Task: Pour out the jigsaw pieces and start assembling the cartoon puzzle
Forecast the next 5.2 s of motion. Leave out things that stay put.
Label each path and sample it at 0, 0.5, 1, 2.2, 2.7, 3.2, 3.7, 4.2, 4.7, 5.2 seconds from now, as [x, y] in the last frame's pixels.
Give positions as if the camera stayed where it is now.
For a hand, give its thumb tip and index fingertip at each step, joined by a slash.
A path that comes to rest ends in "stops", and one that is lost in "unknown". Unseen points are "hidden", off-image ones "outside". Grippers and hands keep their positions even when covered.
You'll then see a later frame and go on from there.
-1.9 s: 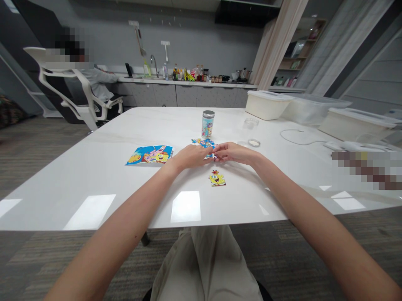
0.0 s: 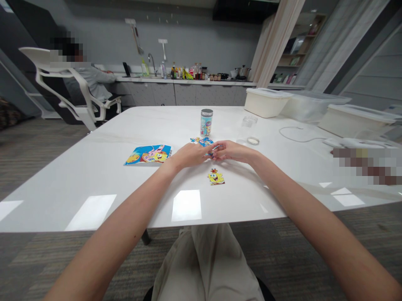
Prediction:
left hand: [208, 156]/[211, 149] [209, 156]/[211, 149] [210, 156]/[212, 148] [211, 157]/[208, 151] [211, 158]/[210, 152] [210, 157]/[206, 151] [207, 154]/[203, 150] [200, 151]/[198, 150] [203, 153]/[204, 148] [207, 154]/[206, 149]

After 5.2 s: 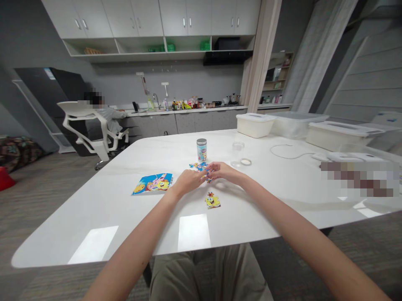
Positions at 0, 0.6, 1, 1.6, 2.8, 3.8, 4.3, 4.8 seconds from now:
blue patterned jigsaw piece: [207, 176] [202, 178] [200, 183] [201, 187] [200, 195] [204, 195] [205, 198] [204, 205]
left hand: [205, 178]/[205, 173] [201, 178]/[198, 176] [200, 185]/[201, 183] [203, 188]/[198, 188] [200, 195]/[196, 196] [205, 196]/[202, 202] [204, 198]/[204, 205] [202, 203]/[201, 210]
right hand: [208, 178]/[206, 171] [209, 172]/[208, 168] [214, 169]/[211, 167] [215, 170]/[210, 169] [218, 186]/[210, 187] [206, 194]/[205, 193] [208, 193]/[204, 197] [210, 192]/[207, 196]

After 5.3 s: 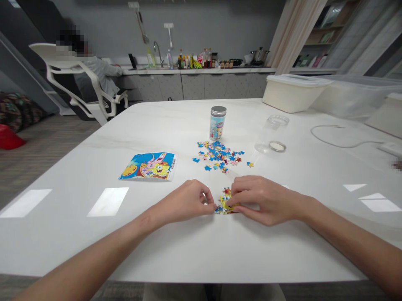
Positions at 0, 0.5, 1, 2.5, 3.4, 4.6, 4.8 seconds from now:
left hand: [214, 209]/[211, 213] [214, 212]/[213, 214] [219, 218]/[217, 212] [213, 218]/[214, 209] [215, 217]/[215, 211] [220, 217]/[225, 196] [220, 218]/[225, 198]
right hand: [236, 206]/[230, 212] [240, 216]/[236, 223] [240, 216]/[238, 224] [234, 200]/[233, 208] [234, 212]/[227, 217] [251, 169]/[248, 164] [250, 168]/[247, 167]

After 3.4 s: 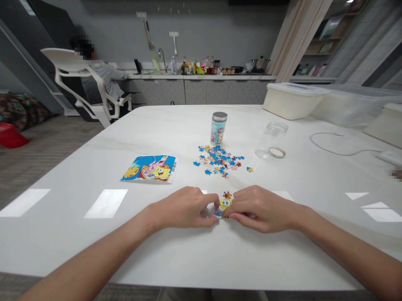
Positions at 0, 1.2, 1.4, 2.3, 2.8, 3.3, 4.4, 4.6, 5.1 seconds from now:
yellow and blue jigsaw piece: [249, 170] [250, 169] [249, 170] [234, 179] [231, 175] [233, 172] [234, 178] [237, 180] [242, 179]
left hand: [214, 221]/[214, 215] [219, 221]/[224, 200] [219, 222]/[225, 202] [215, 202]/[210, 191] [213, 198]/[209, 190] stops
right hand: [233, 216]/[226, 221] [251, 173]/[248, 169] [250, 173]/[247, 172] [234, 181]/[233, 183] [236, 173]/[231, 172] [236, 176]/[234, 170] [238, 179]/[234, 166] [235, 175]/[233, 169] [241, 179]/[240, 177]

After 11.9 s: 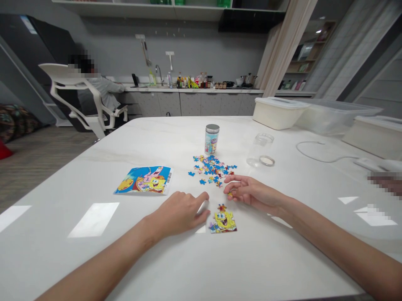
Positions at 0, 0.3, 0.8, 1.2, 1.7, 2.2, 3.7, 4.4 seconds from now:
yellow and blue jigsaw piece: [231, 195] [230, 192] [230, 185] [230, 178] hidden hidden [231, 178] [228, 185]
right hand: [230, 194]/[226, 183] [230, 195]/[226, 182] [230, 186]/[228, 185] [234, 184]/[228, 176] [243, 185]/[247, 183] [249, 194]/[244, 189] [248, 191]/[235, 181] [228, 189]/[229, 180]

